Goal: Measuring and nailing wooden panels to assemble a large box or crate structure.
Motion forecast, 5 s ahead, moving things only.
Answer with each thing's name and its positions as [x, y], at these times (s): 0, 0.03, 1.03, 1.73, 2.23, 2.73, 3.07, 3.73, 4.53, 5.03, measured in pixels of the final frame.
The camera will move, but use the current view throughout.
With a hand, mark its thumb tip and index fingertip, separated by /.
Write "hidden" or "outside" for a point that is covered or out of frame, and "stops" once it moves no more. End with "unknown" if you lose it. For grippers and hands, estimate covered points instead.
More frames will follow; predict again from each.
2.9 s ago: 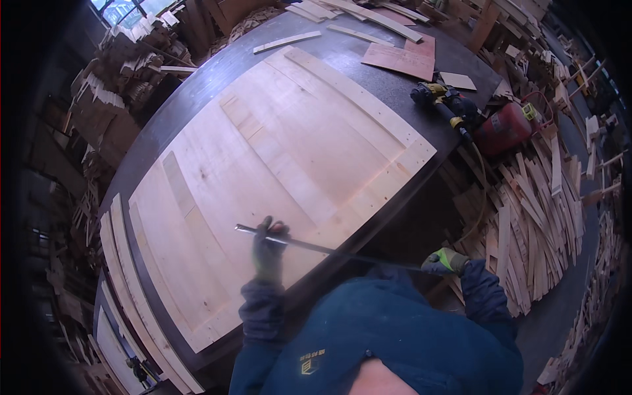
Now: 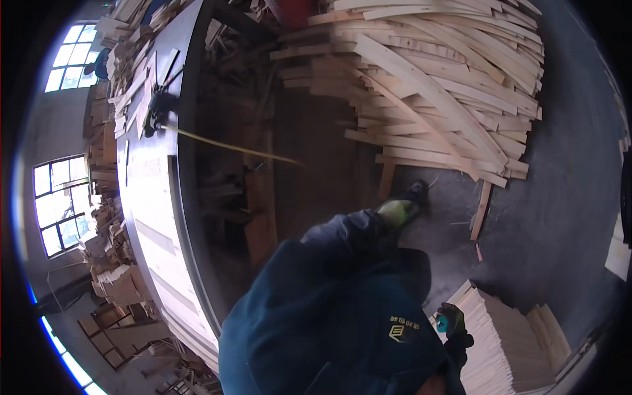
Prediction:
turquoise tape measure: [443, 322] [454, 319] hidden [497, 206] [502, 219] [481, 230] [466, 236] [514, 211] [465, 374] outside
long narrow wooden slat: [405, 111] [405, 111] [414, 124] [424, 130] [409, 116] [378, 142] [383, 135] [417, 138] stops
left hand: [412, 217]/[411, 214] [424, 212]/[421, 210] [424, 238]/[424, 241] [427, 232]/[423, 235] [425, 148]/[430, 156] [407, 154]/[406, 156] [402, 149]/[405, 153] [449, 150]/[439, 145] outside/[452, 384] outside
right hand: [443, 312]/[441, 307] [454, 305]/[453, 301] [478, 177]/[480, 169] [491, 194]/[484, 198] [495, 201]/[487, 207] [451, 227]/[452, 223] [454, 222]/[453, 221] [514, 187]/[514, 187] [459, 378]/[453, 370] outside

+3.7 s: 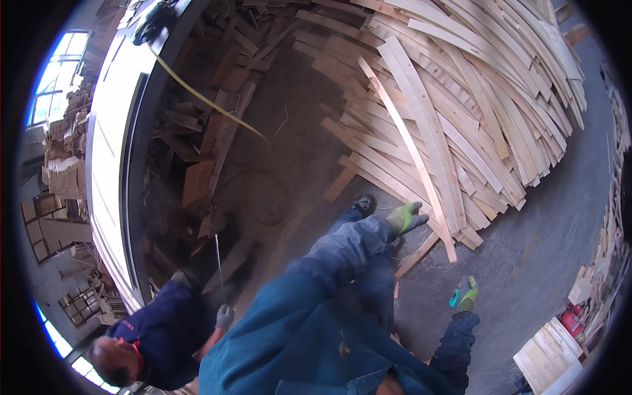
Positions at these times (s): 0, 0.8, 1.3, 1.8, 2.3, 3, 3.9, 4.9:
turquoise tape measure: [455, 297] outside outside outside [363, 374] [229, 342] [147, 184] [202, 294]
left hand: [428, 221]/[421, 207] outside outside outside [364, 383]/[359, 363] [157, 319]/[154, 299] [135, 230]/[140, 219] [190, 310]/[193, 290]
right hand: [466, 278]/[466, 276] outside outside outside/[315, 383] [361, 374]/[357, 345] [252, 329]/[253, 312] [142, 171]/[148, 176] [194, 270]/[199, 278]

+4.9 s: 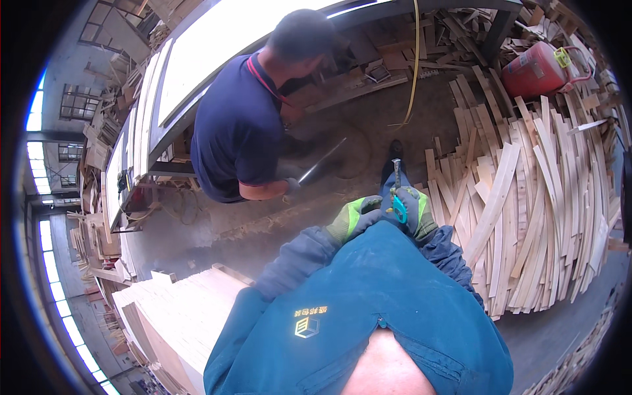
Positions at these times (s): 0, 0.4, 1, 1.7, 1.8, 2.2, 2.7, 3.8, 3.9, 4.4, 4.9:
turquoise tape measure: [398, 208] [378, 156] [356, 36] [301, 29] [275, 35] [222, 42] [231, 26] [238, 29] [240, 35] [240, 37] [228, 32]
left hand: [385, 213]/[386, 199] [372, 156]/[374, 147] [360, 22]/[343, 23] [290, 14]/[303, 13] [266, 23]/[280, 20] [231, 40]/[231, 46] [239, 28]/[240, 31] [243, 27]/[244, 31] [242, 26]/[244, 31] [242, 28]/[244, 32] [234, 25]/[236, 28]
right hand: [402, 187]/[396, 194] [379, 140]/[374, 135] [354, 24]/[349, 29] outside outside outside outside outside outside outside outside

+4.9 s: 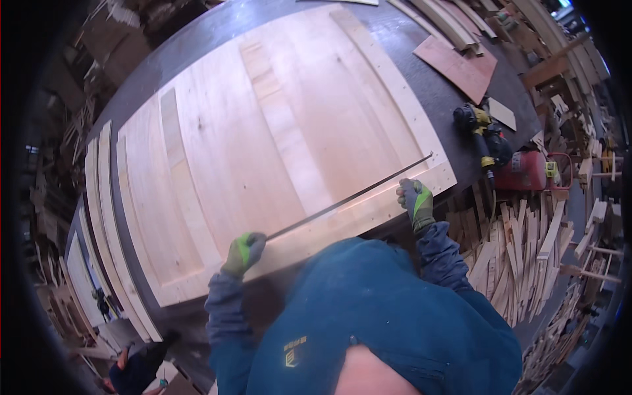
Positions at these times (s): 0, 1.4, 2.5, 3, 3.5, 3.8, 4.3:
turquoise tape measure: [255, 243] [441, 91] [435, 99] stops
yellow and black pneumatic nail gun: [483, 133] [483, 133] [483, 133] [483, 133] [479, 124] [488, 124] [377, 205]
left hand: [268, 239]/[270, 238] [318, 130]/[283, 115] [308, 137]/[275, 128] [307, 142]/[279, 132] [318, 145]/[287, 135] [309, 145]/[278, 136] [311, 147]/[281, 138]
right hand: [410, 178]/[406, 181] [447, 83]/[445, 91] [344, 192]/[345, 176] [365, 186]/[366, 170] [482, 133]/[492, 120] [484, 143]/[485, 136] [359, 217]/[360, 203]

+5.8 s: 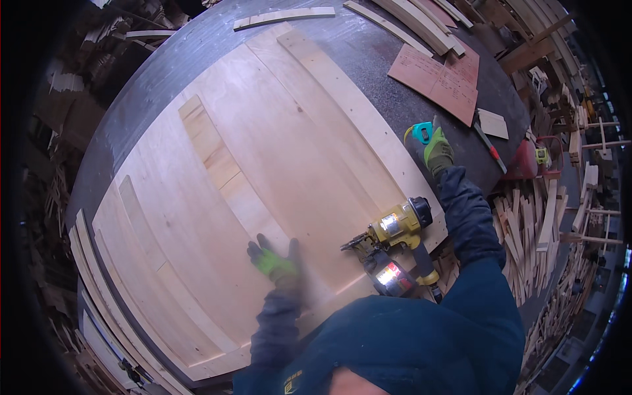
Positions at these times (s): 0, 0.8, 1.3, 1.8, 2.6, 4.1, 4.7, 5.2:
turquoise tape measure: [423, 133] [278, 227] [252, 206] [175, 207] [187, 214] [177, 224] [193, 234] [335, 255]
left hand: [295, 244]/[259, 238] [266, 225]/[272, 208] [252, 204]/[255, 196] [182, 202]/[187, 202] [190, 203]/[194, 206] [171, 207]/[178, 207] [193, 222]/[198, 221] [355, 247]/[349, 245]
right hand: [415, 138]/[436, 117] [274, 210]/[281, 214] [253, 170]/[264, 178] [293, 72]/[298, 81] [325, 88]/[328, 89] [185, 103]/[189, 96] [223, 159]/[220, 142] [450, 186]/[438, 187]

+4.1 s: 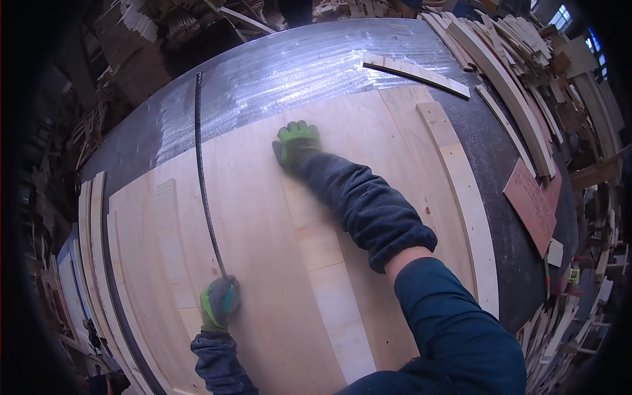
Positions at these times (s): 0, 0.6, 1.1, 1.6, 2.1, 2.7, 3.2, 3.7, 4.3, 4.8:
turquoise tape measure: [229, 294] [250, 312] [402, 370] hidden hidden hidden hidden hidden [454, 291] [454, 291]
yellow and black pneumatic nail gun: [448, 357] [448, 357] [448, 357] [448, 357] [452, 356] [535, 296] [526, 289] [526, 289] [526, 289] hidden
wide pale wooden plank: [512, 91] [512, 91] [512, 91] [512, 91] [512, 91] [512, 91] [512, 91] [492, 89] [498, 72] [342, 91]
left hand: [229, 280]/[238, 280] [261, 315]/[266, 311] [438, 378]/[430, 373] outside outside outside outside [477, 318]/[468, 308] [464, 183]/[451, 159] [462, 169]/[440, 146]
right hand: [279, 143]/[285, 135] [331, 262]/[328, 233] [527, 337]/[517, 335] [504, 360]/[504, 350] [476, 379]/[473, 376] [548, 316]/[542, 319] [568, 261]/[565, 263] [551, 155]/[557, 148] [526, 115]/[534, 104] [458, 109]/[453, 80]

